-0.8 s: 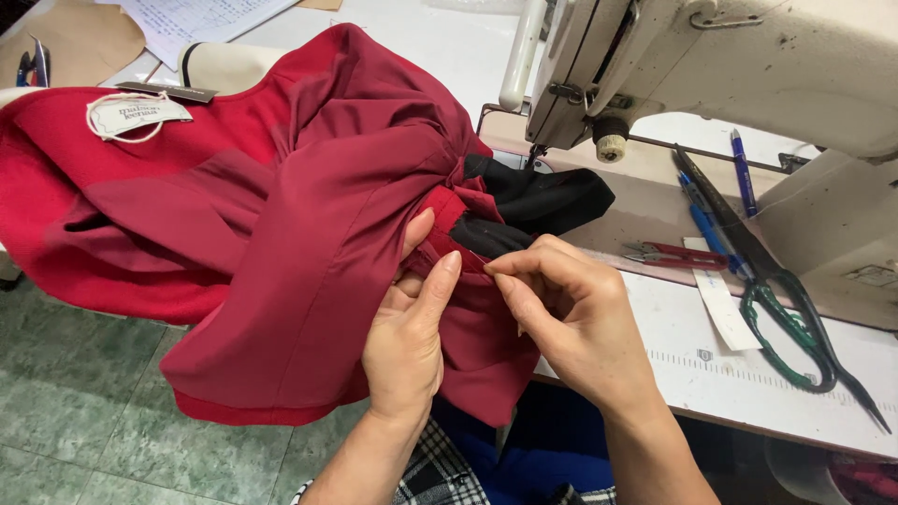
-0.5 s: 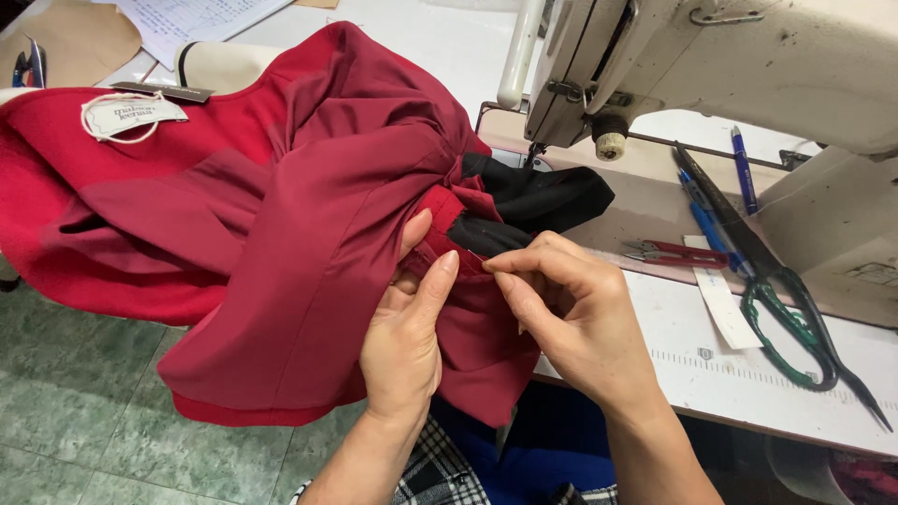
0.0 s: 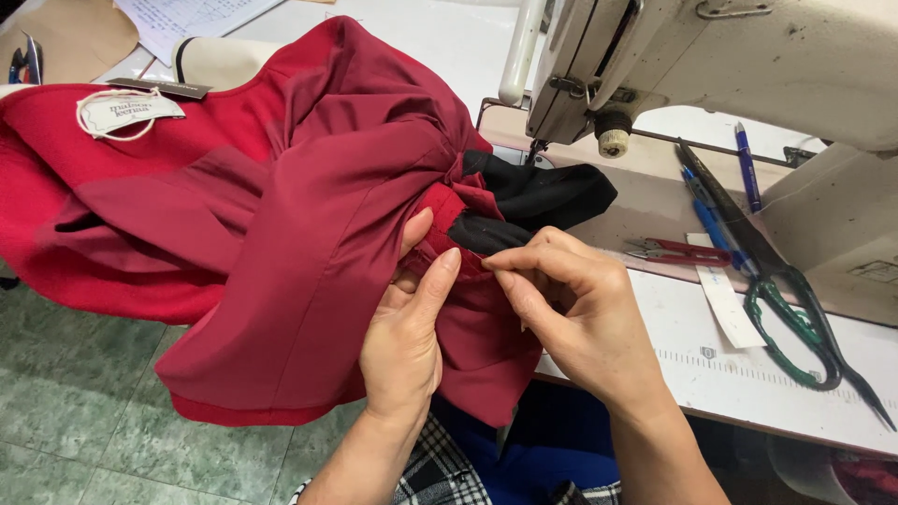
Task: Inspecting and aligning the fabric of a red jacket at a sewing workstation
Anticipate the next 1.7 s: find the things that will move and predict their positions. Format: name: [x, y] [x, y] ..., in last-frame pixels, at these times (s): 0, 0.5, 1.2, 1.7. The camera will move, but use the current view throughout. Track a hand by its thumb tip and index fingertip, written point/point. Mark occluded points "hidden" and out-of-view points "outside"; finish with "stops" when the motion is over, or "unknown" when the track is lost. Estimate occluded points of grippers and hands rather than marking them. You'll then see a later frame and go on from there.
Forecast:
right hand: [500, 275]/[482, 270] [497, 274]/[481, 268] [493, 275]/[479, 270] [478, 272]/[487, 256]

